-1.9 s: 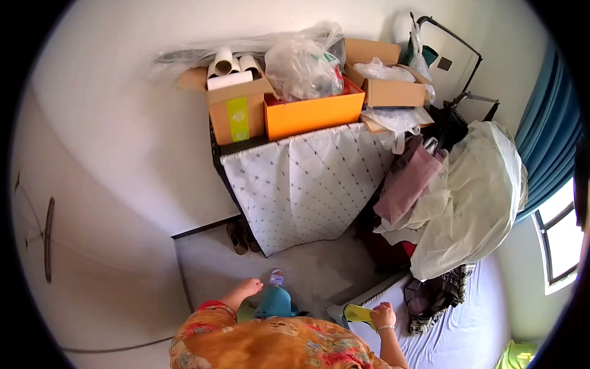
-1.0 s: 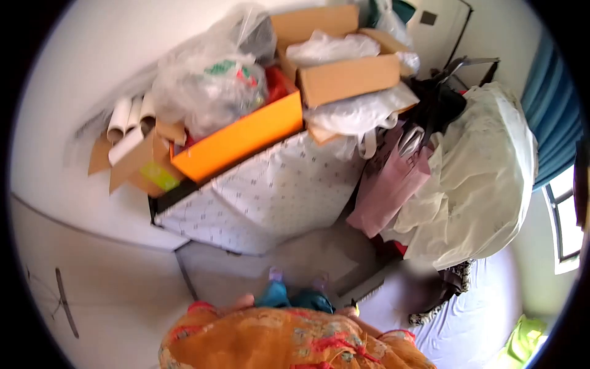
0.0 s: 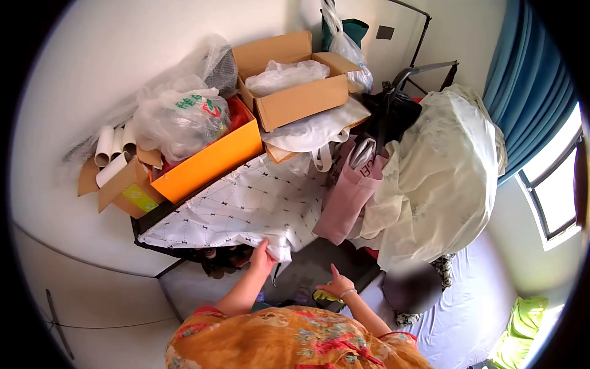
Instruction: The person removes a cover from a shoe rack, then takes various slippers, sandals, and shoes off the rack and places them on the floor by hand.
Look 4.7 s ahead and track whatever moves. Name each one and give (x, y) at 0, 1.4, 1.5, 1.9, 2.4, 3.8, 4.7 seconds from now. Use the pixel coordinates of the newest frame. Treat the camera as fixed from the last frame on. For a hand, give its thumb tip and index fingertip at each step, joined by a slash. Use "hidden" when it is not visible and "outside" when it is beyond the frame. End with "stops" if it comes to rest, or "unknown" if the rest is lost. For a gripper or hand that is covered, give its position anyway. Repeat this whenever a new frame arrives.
white patterned fabric cover: (249, 208) (338, 171) (367, 137) (294, 84) (275, 106) (185, 174) (185, 174)
yellow cleaning cloth: (326, 297) (464, 282) (469, 309) (396, 342) (392, 321) (311, 351) (280, 281)
small green stool: hidden hidden hidden hidden hidden (251, 326) (273, 324)
left hand: (266, 239)/(271, 237) (377, 88)/(375, 82) (398, 26)/(390, 27) (387, 16)/(354, 17) (379, 77)/(374, 75) (194, 336)/(195, 337) (263, 328)/(262, 326)
right hand: (317, 288)/(335, 264) (538, 268)/(534, 249) (526, 302)/(522, 287) (427, 325)/(425, 320) (413, 307)/(412, 303) (295, 350)/(301, 349) (279, 281)/(278, 276)

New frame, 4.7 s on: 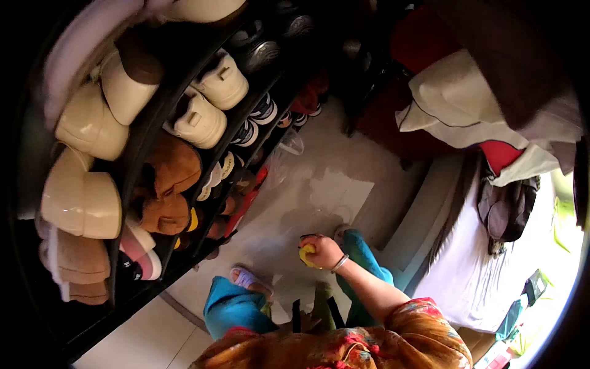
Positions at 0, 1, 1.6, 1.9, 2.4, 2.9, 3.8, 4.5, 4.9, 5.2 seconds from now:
yellow cleaning cloth: (308, 254) (294, 250) (316, 275) (323, 285) (310, 263) (306, 243) outside (308, 325) (337, 264) (336, 257)
small green stool: (318, 304) (307, 309) (329, 306) (332, 304) (336, 301) (335, 296) hidden hidden hidden hidden
left hand: (306, 317)/(302, 312) (321, 315)/(318, 309) (303, 303)/(301, 293) (234, 336)/(227, 332) (277, 354)/(279, 353) (300, 359)/(303, 357) outside/(229, 366) (307, 335)/(295, 321) outside unknown
right hand: (307, 256)/(302, 245) (296, 267)/(287, 258) (312, 272)/(305, 263) (325, 278)/(320, 270) (312, 258)/(306, 250) (306, 239)/(300, 235) outside/(268, 368) (317, 311)/(300, 308) (346, 254)/(334, 243) (348, 247)/(334, 238)

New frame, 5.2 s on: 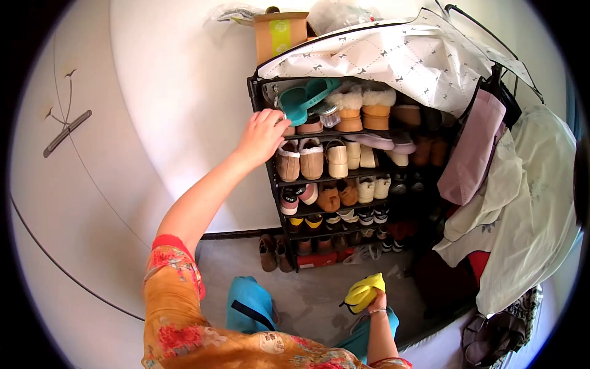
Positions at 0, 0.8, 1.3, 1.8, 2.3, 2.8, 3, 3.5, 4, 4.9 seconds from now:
yellow cleaning cloth: (363, 292) (364, 291) (363, 290) (363, 290) (358, 291) (355, 292) (356, 291) (356, 288) (380, 266) (386, 210)
left hand: (280, 138)/(289, 122) (307, 97)/(299, 94) (313, 102)/(305, 100) (297, 135)/(301, 107) (285, 118)/(288, 111) (286, 107)/(287, 101) (286, 105)/(288, 101) (291, 116)/(292, 111) (315, 217)/(322, 206) (273, 266)/(273, 264)
right hand: (375, 287)/(371, 281) (374, 285)/(371, 279) (374, 284)/(371, 279) (373, 286)/(369, 279) (369, 285)/(364, 280) (366, 283)/(361, 280) (366, 283)/(360, 279) (365, 283)/(361, 278) (396, 273)/(391, 260) (413, 192)/(409, 193)

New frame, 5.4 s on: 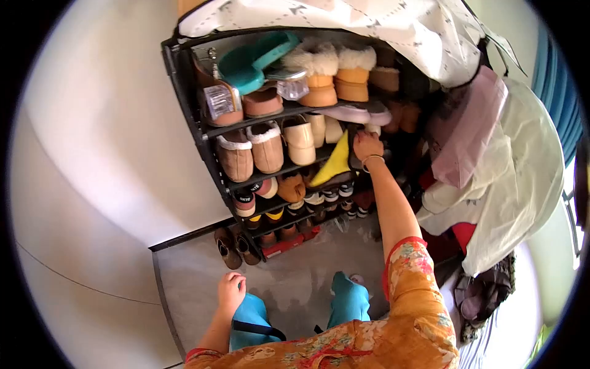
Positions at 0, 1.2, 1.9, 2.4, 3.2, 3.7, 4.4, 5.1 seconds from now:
teal slipper: (240, 71) (231, 63) (259, 82) (324, 203) (293, 287) (295, 295) (295, 317) (295, 317)
teal slipper: (274, 50) (256, 47) (284, 52) (372, 158) (325, 288) (322, 289) (317, 314) (317, 314)
left hand: (243, 281)/(243, 280) (228, 290)/(228, 289) (231, 290)/(230, 288) (333, 245)/(334, 212) (286, 297)/(282, 292) (291, 300)/(286, 302) (319, 297)/(313, 274) (237, 300)/(231, 285)
right hand: (356, 138)/(359, 135) (257, 68)/(261, 65) (321, 83)/(302, 64) (407, 220)/(398, 205) (334, 296)/(327, 286) (330, 317)/(325, 312) (322, 273)/(299, 277) (296, 209)/(293, 171)

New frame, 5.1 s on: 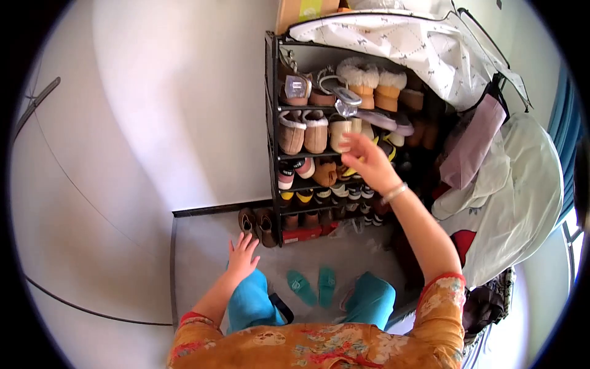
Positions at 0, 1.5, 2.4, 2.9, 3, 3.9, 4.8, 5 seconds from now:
silver clear-heeled sandal: (294, 81) (301, 187) (276, 198) (303, 220) (309, 223) (297, 246) (311, 247) (310, 255)
silver clear-heeled sandal: (339, 95) (339, 95) (330, 77) (319, 214) (323, 222) (322, 235) (326, 249) (327, 251)
left hand: (258, 257)/(257, 241) (310, 198)/(315, 191) (287, 219)/(285, 206) (310, 234)/(311, 225) (312, 235)/(320, 228) (298, 244)/(315, 241) (325, 266)/(324, 257) (312, 267)/(306, 257)
right hand: (343, 158)/(343, 136) (325, 215)/(329, 192) (346, 94)/(355, 87) (338, 243)/(341, 229) (334, 250)/(337, 237) (334, 265)/(344, 249) (330, 248)/(327, 249) (329, 247)/(327, 251)

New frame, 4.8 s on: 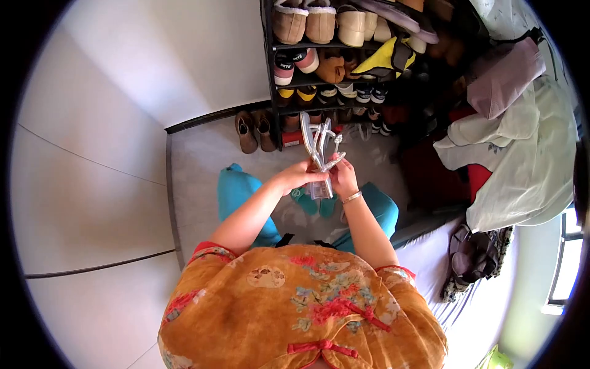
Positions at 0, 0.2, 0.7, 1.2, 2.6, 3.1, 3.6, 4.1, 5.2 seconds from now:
silver clear-heeled sandal: (312, 152) (310, 162) (302, 185) (190, 137) (208, 191) hidden hidden hidden hidden
silver clear-heeled sandal: (330, 155) (331, 158) (313, 164) (201, 141) (218, 189) (218, 189) hidden hidden hidden
beige buckle sandal: outside outside outside outside outside outside outside outside (296, 125)
beige buckle sandal: outside outside outside outside outside outside outside outside (332, 146)
left hand: (328, 175)/(327, 165) (312, 176)/(307, 163) (309, 176)/(303, 173) (196, 149)/(193, 154) (196, 166)/(193, 162) (313, 9)/outside outside outside (308, 157)/(303, 152)
right hand: (335, 154)/(331, 155) (333, 153)/(331, 158) (305, 165)/(309, 173) (298, 149)/(298, 144) (316, 191)/(316, 186) (346, 192)/(348, 183) (360, 191)/(360, 187) (360, 189)/(360, 186) (333, 173)/(354, 152)

